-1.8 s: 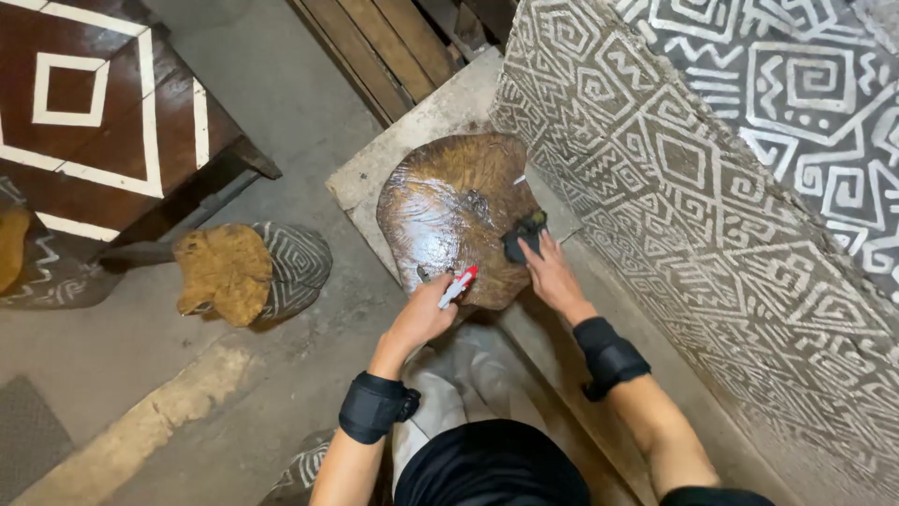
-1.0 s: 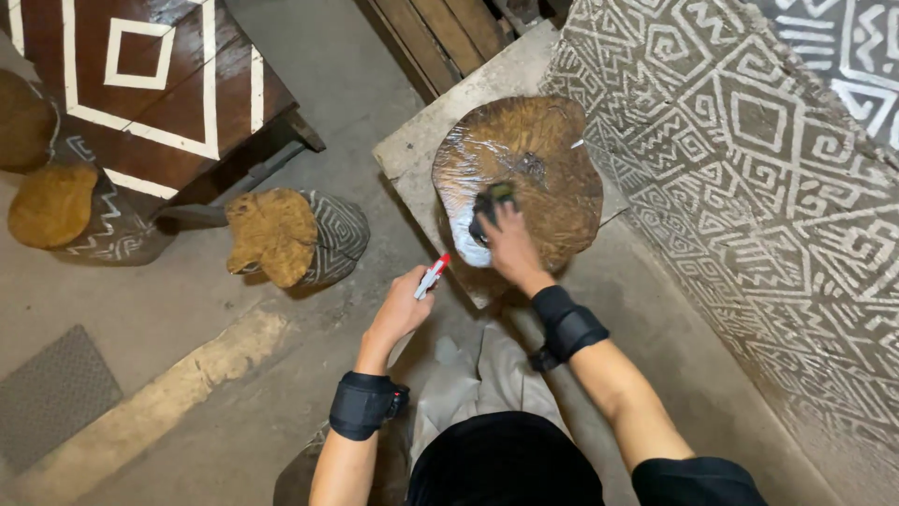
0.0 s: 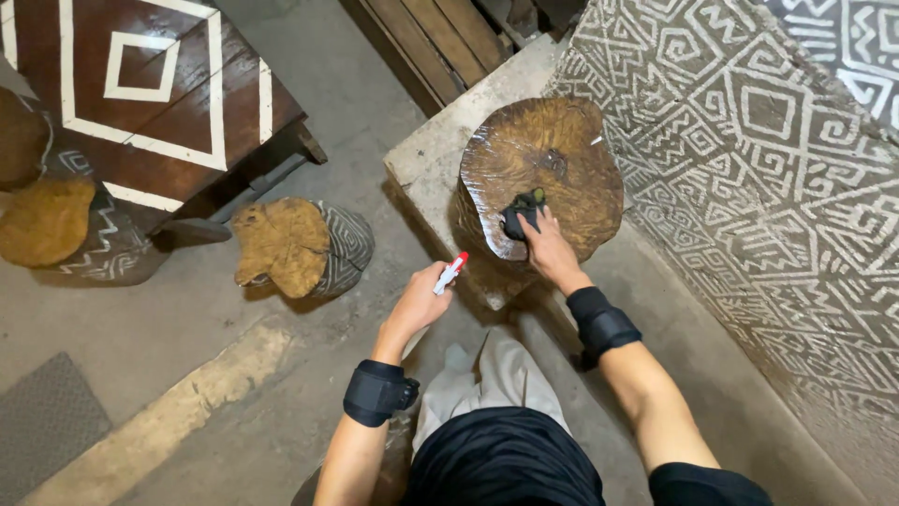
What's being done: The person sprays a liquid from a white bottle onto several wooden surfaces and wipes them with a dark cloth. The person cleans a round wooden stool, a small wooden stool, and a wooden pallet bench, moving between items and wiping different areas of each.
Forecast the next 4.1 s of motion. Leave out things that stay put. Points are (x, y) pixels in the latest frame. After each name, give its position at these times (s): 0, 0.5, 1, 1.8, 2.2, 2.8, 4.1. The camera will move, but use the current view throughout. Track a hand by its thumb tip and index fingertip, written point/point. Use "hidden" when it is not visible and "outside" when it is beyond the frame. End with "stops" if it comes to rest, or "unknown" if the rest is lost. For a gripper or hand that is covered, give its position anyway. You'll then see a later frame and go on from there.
white spray bottle with red nozzle: (447, 277) (470, 219) (500, 164) (505, 149) (477, 156) (455, 179) (533, 202)
dark cloth: (523, 215) (577, 180) (550, 156) (569, 113) (580, 104) (559, 176) (592, 168)
left hand: (444, 287)/(449, 275) (469, 229)/(473, 220) (505, 171)/(501, 165) (509, 159)/(510, 145) (479, 168)/(481, 158) (455, 188)/(461, 179) (534, 215)/(533, 195)
right hand: (533, 242)/(519, 214) (574, 208)/(572, 178) (569, 182)/(547, 159) (566, 143)/(560, 110) (572, 136)/(571, 108) (561, 204)/(555, 179) (584, 196)/(582, 167)

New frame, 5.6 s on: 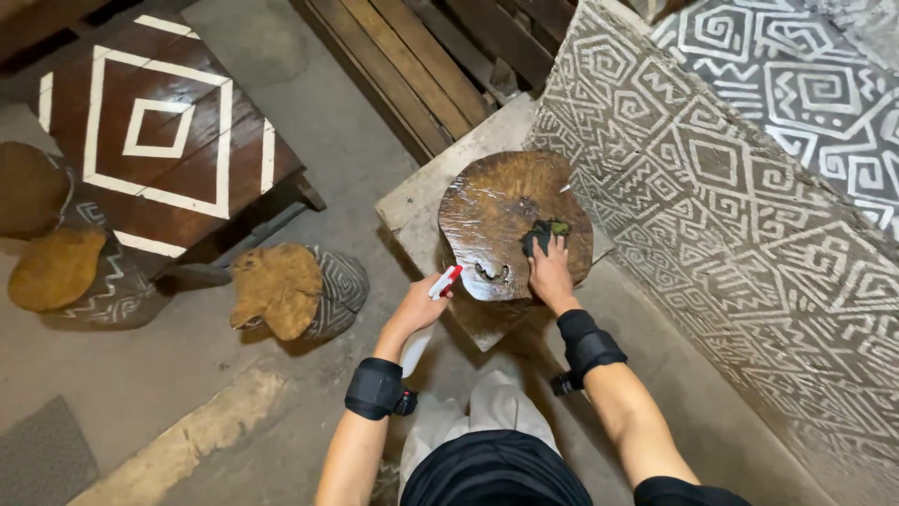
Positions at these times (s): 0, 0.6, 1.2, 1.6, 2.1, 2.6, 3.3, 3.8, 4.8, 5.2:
white spray bottle with red nozzle: (441, 285) (434, 252) (446, 230) (422, 200) (413, 196) (429, 214) (462, 236) (497, 270) (477, 202) (483, 176)
dark cloth: (544, 236) (525, 209) (523, 206) (452, 194) (513, 188) (539, 241) (569, 248) (575, 262) (528, 222) (539, 194)
left hand: (443, 296)/(447, 286) (443, 257)/(438, 251) (452, 236)/(450, 229) (429, 208)/(430, 191) (415, 205)/(425, 189) (428, 223)/(437, 208) (463, 244)/(471, 225) (497, 283)/(499, 269) (468, 210)/(479, 198) (477, 182)/(489, 175)
right hand: (528, 262)/(531, 239) (526, 234)/(518, 210) (522, 233)/(516, 208) (445, 227)/(443, 203) (497, 211)/(502, 187) (524, 265)/(528, 241) (564, 274)/(560, 248) (585, 296)/(563, 266) (516, 245)/(519, 224) (519, 213)/(534, 191)

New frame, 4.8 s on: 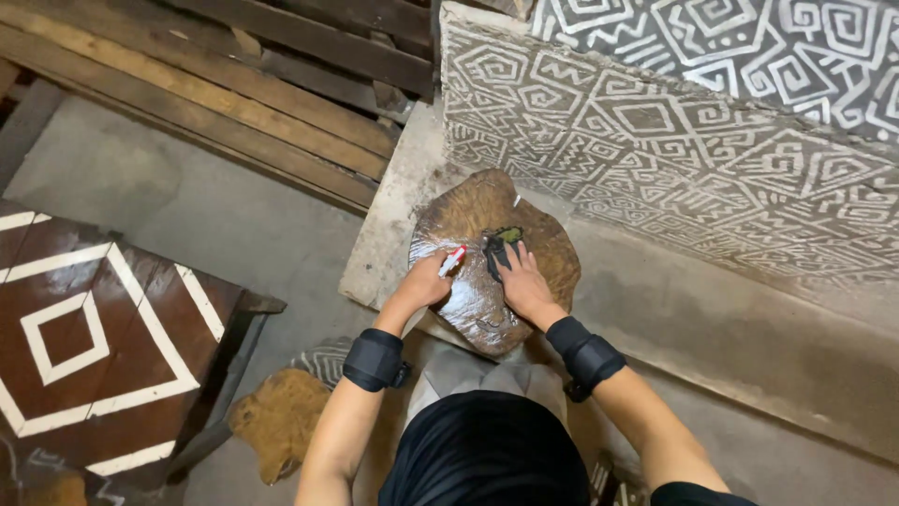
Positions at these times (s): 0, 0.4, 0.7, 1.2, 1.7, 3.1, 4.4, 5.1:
white spray bottle with red nozzle: (449, 264) (443, 241) (443, 222) (402, 225) (379, 248) (377, 272) (390, 293) (420, 335)
dark cloth: (503, 249) (499, 218) (511, 209) (446, 223) (410, 247) (446, 207) (501, 200) (529, 201)
left hand: (446, 279)/(448, 258) (441, 251)/(448, 236) (444, 228)/(441, 223) (404, 233)/(402, 222) (382, 254)/(380, 243) (382, 277)/(380, 265) (393, 303)/(391, 289) (425, 341)/(422, 324)
right hand: (504, 278)/(495, 255) (490, 245)/(492, 216) (502, 237)/(502, 209) (453, 257)/(435, 234) (428, 277)/(399, 262) (467, 228)/(447, 208) (509, 233)/(500, 199) (542, 228)/(526, 200)

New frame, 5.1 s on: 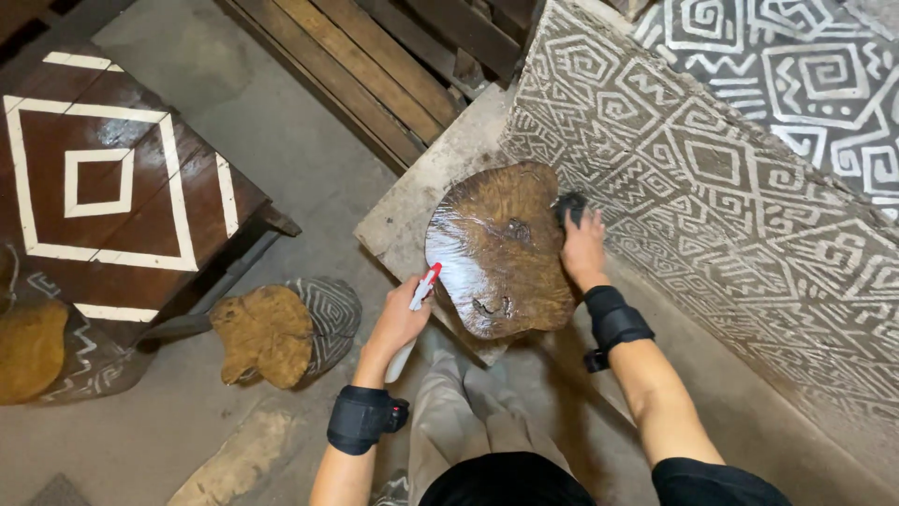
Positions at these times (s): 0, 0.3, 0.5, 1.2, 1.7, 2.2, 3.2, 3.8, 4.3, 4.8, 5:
white spray bottle with red nozzle: (421, 291) (422, 298) (417, 292) (441, 296) (423, 303) (463, 314) (436, 356) (419, 350) (446, 344) (450, 337) (460, 338)
dark cloth: (570, 209) (463, 243) (458, 252) (477, 269) (441, 264) (583, 296) (480, 300) (534, 295) (512, 296) (565, 270) (549, 269)
left hand: (424, 298)/(427, 283) (427, 307)/(430, 288) (420, 300)/(423, 284) (439, 306)/(446, 290) (420, 313)/(427, 298) (462, 324)/(469, 307) (434, 368)/(442, 345) (418, 362)/(428, 344) (445, 355)/(452, 341) (451, 351)/(457, 327) (461, 350)/(466, 325)
right hand: (573, 240)/(568, 207) (471, 272)/(449, 253) (473, 283)/(459, 273) (485, 305)/(469, 285) (439, 295)/(438, 271) (574, 318)/(578, 288) (473, 318)/(465, 297) (533, 291)/(559, 278) (499, 304)/(508, 280) (557, 279)/(566, 264) (537, 278)/(552, 252)

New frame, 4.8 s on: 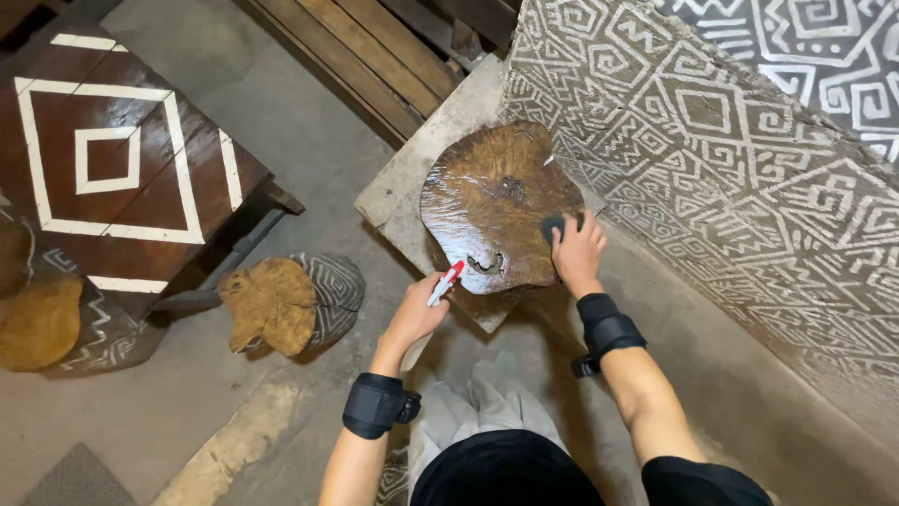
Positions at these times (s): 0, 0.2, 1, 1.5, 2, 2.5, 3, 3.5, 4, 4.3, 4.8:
white spray bottle with red nozzle: (441, 288) (451, 289) (462, 253) (429, 190) (423, 157) (408, 162) (396, 167) (399, 202) (427, 278) (416, 295) (322, 327)
dark cloth: (556, 228) (540, 226) (514, 243) (496, 184) (538, 138) (532, 139) (487, 187) (452, 231) (465, 259) (573, 250) (397, 295)
left hand: (442, 301)/(448, 279) (452, 300)/(457, 276) (465, 263)/(471, 240) (429, 203)/(442, 181) (420, 165)/(430, 153) (412, 167)/(418, 159) (395, 174)/(405, 162) (398, 212)/(406, 198) (429, 288)/(434, 276) (416, 308)/(421, 288) (326, 332)/(327, 323)
right hand: (549, 237)/(558, 222) (529, 235)/(543, 208) (515, 266)/(510, 234) (475, 204)/(484, 168) (529, 147)/(549, 124) (526, 149)/(541, 128) (483, 208)/(475, 173) (468, 248)/(449, 218) (470, 282)/(454, 251) (582, 254)/(580, 222) (407, 298)/(387, 278)

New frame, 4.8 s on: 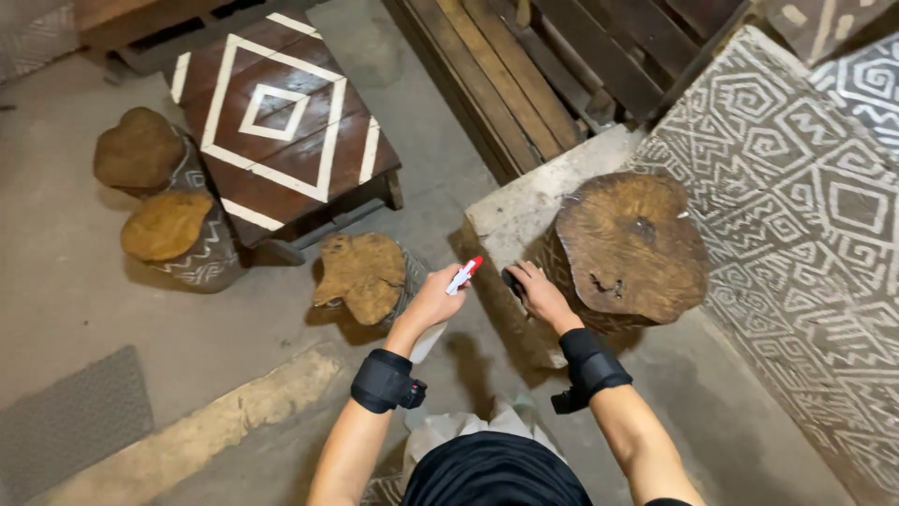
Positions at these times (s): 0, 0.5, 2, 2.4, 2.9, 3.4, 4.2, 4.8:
white spray bottle with red nozzle: (459, 280) (292, 295) (319, 299) (316, 292) (310, 266) (301, 276) (300, 319) (296, 318)
dark cloth: (514, 282) (431, 284) (344, 275) (364, 246) (365, 243) (319, 238) (342, 265) (355, 263)
left hand: (462, 285)/(464, 278) (297, 301)/(301, 290) (320, 303)/(320, 291) (318, 296)/(317, 283) (312, 269)/(307, 257) (304, 279)/(301, 267) (301, 321)/(302, 313) (299, 321)/(297, 310)
right hand: (522, 288)/(511, 263) (418, 267)/(430, 238) (333, 297)/(327, 278) (370, 259)/(359, 244) (366, 254)/(365, 234) (328, 249)/(318, 235) (348, 277)/(339, 265) (368, 268)/(355, 254)

